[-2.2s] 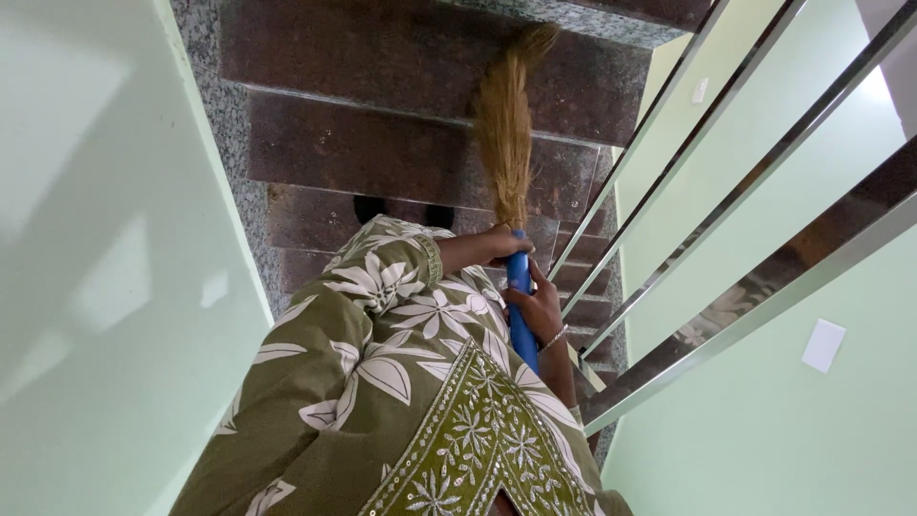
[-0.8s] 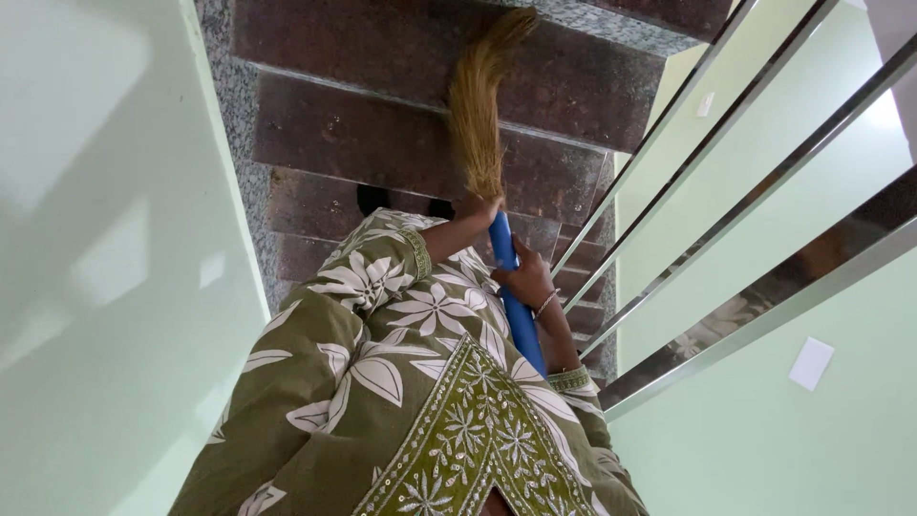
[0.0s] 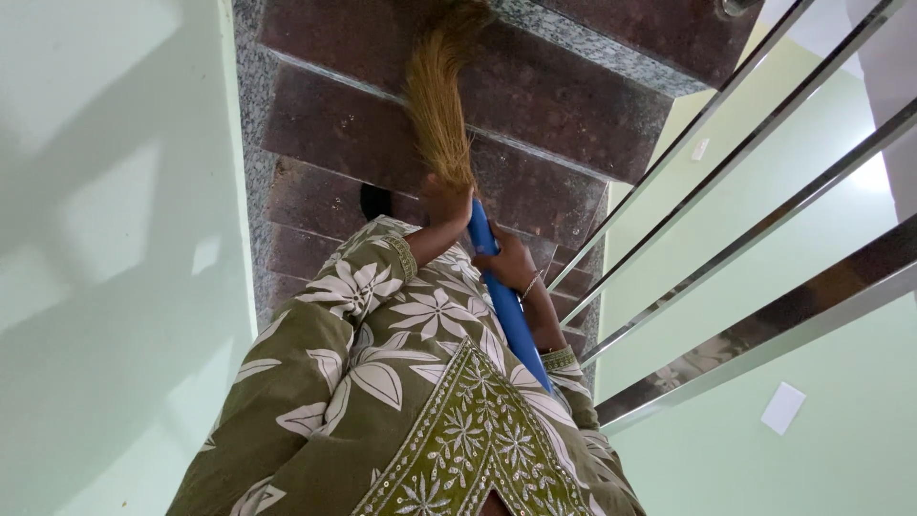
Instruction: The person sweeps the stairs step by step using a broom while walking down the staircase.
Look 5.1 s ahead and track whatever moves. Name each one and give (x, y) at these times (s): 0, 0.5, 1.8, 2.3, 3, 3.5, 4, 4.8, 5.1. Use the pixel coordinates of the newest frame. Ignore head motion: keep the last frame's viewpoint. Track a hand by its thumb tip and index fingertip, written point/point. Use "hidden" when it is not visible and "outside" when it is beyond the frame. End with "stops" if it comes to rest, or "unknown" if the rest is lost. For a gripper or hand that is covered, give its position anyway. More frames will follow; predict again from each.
grass broom with blue handle: (473, 206) (450, 213) (456, 206) (444, 197) (429, 193) (432, 210) (444, 221) (469, 234) (461, 218)
left hand: (471, 184)/(437, 175) (452, 186)/(412, 187) (440, 188)/(434, 199) (431, 181)/(453, 198) (451, 187)/(456, 199) (448, 197)/(450, 210) (459, 206)/(469, 218) (478, 215)/(476, 233) (471, 207)/(478, 217)
right hand: (475, 264)/(486, 221) (458, 265)/(460, 221) (475, 260)/(465, 227) (459, 255)/(451, 217) (446, 250)/(446, 198) (457, 268)/(448, 213) (472, 281)/(459, 226) (496, 304)/(491, 243) (484, 294)/(486, 242)

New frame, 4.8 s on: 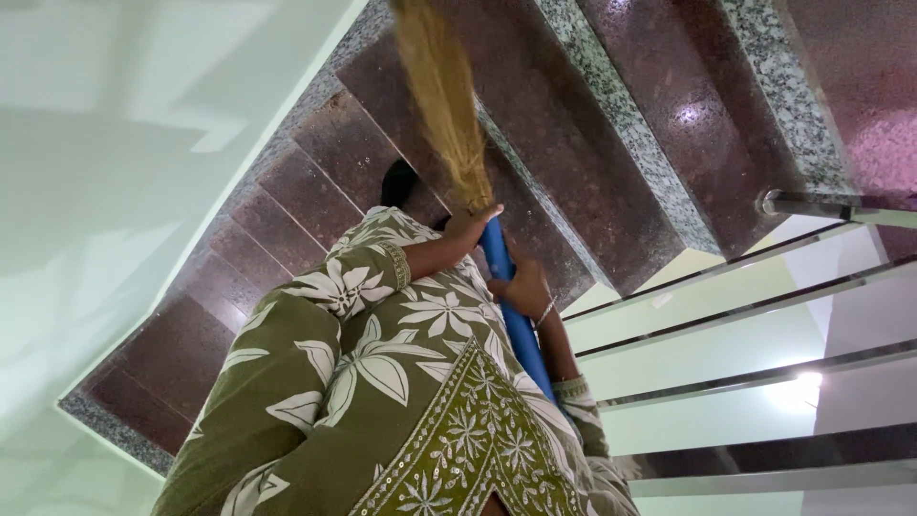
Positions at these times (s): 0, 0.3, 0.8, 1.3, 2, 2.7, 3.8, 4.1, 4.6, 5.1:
grass broom with blue handle: (487, 218) (494, 198) (470, 160) (451, 166) (454, 165) (454, 170) (465, 185) (491, 191) (472, 187) (461, 189)
left hand: (499, 207)/(484, 223) (505, 193)/(502, 208) (489, 163)/(487, 173) (472, 168)/(465, 179) (471, 171)/(463, 178) (473, 174)/(458, 177) (486, 193)/(483, 201) (510, 202)/(496, 190) (488, 196)/(473, 208) (480, 193)/(471, 210)
right hand: (492, 286)/(507, 233) (490, 271)/(507, 228) (466, 213)/(476, 184) (457, 216)/(469, 176) (459, 214)/(466, 185) (460, 219)/(468, 191) (476, 249)/(484, 200) (492, 261)/(508, 222) (478, 244)/(491, 226) (472, 248)/(480, 207)

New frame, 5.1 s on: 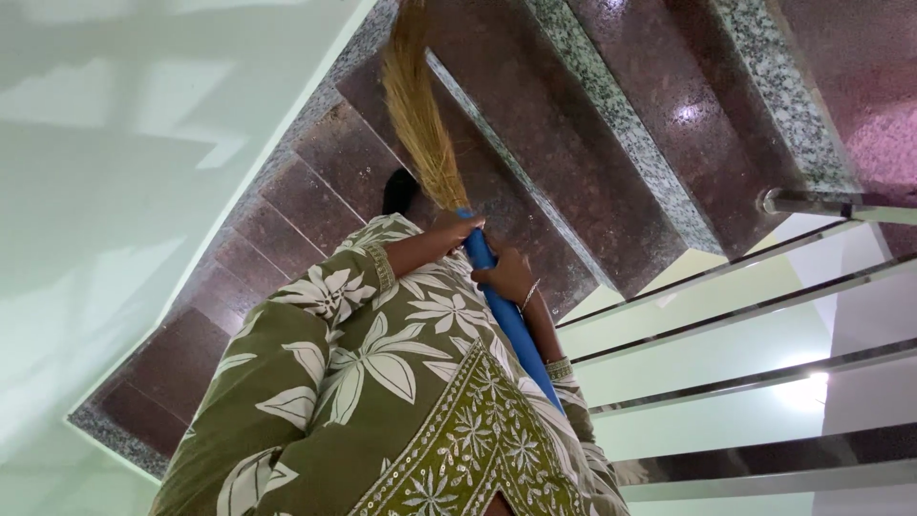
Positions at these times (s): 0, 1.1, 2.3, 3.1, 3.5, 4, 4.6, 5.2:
grass broom with blue handle: (466, 215) (468, 276) (462, 301) (494, 356) (446, 292) (444, 251) (479, 289) (443, 231)
left hand: (484, 218)/(473, 233) (476, 292)/(460, 291) (467, 297)/(455, 312) (449, 279)/(444, 288) (452, 265)/(446, 276) (471, 248)/(454, 255) (495, 302)/(486, 301) (460, 227)/(457, 230)
right hand: (474, 277)/(484, 235) (432, 317)/(470, 302) (476, 374)/(478, 332) (477, 401)/(484, 382) (436, 328)/(438, 316) (448, 282)/(446, 260) (476, 333)/(475, 312) (445, 257)/(440, 238)

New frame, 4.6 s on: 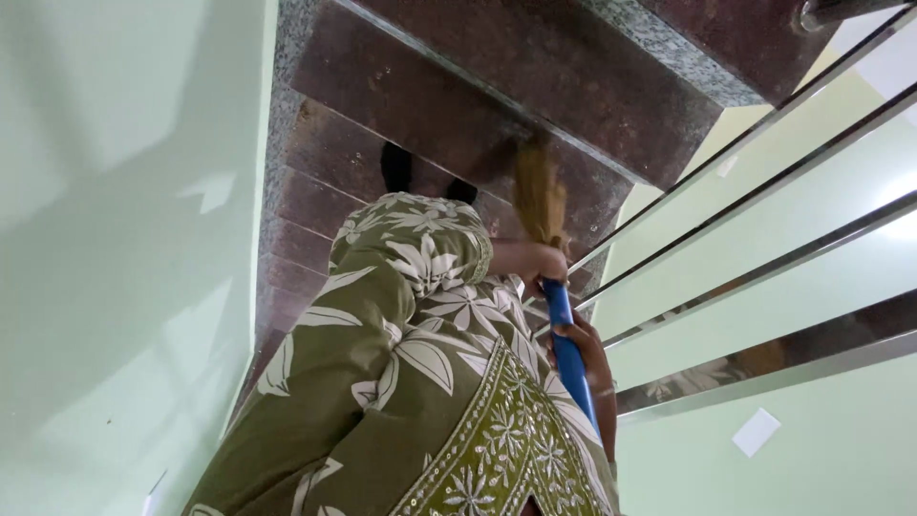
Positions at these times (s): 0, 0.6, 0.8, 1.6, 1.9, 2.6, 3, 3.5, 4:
grass broom with blue handle: (552, 280) (499, 230) (501, 214) (496, 147) (530, 144) (503, 199) outside outside outside
left hand: (572, 285)/(563, 286) (515, 220)/(512, 223) (507, 204)/(505, 217) (485, 164)/(487, 168) (475, 123)/(484, 148) (511, 104)/(508, 92) outside outside outside
right hand: (562, 329)/(554, 306) (508, 258)/(498, 240) (512, 243)/(505, 225) (517, 181)/(507, 164) (595, 185)/(574, 164) (493, 294)/(508, 246) (653, 107)/(612, 78) outside outside

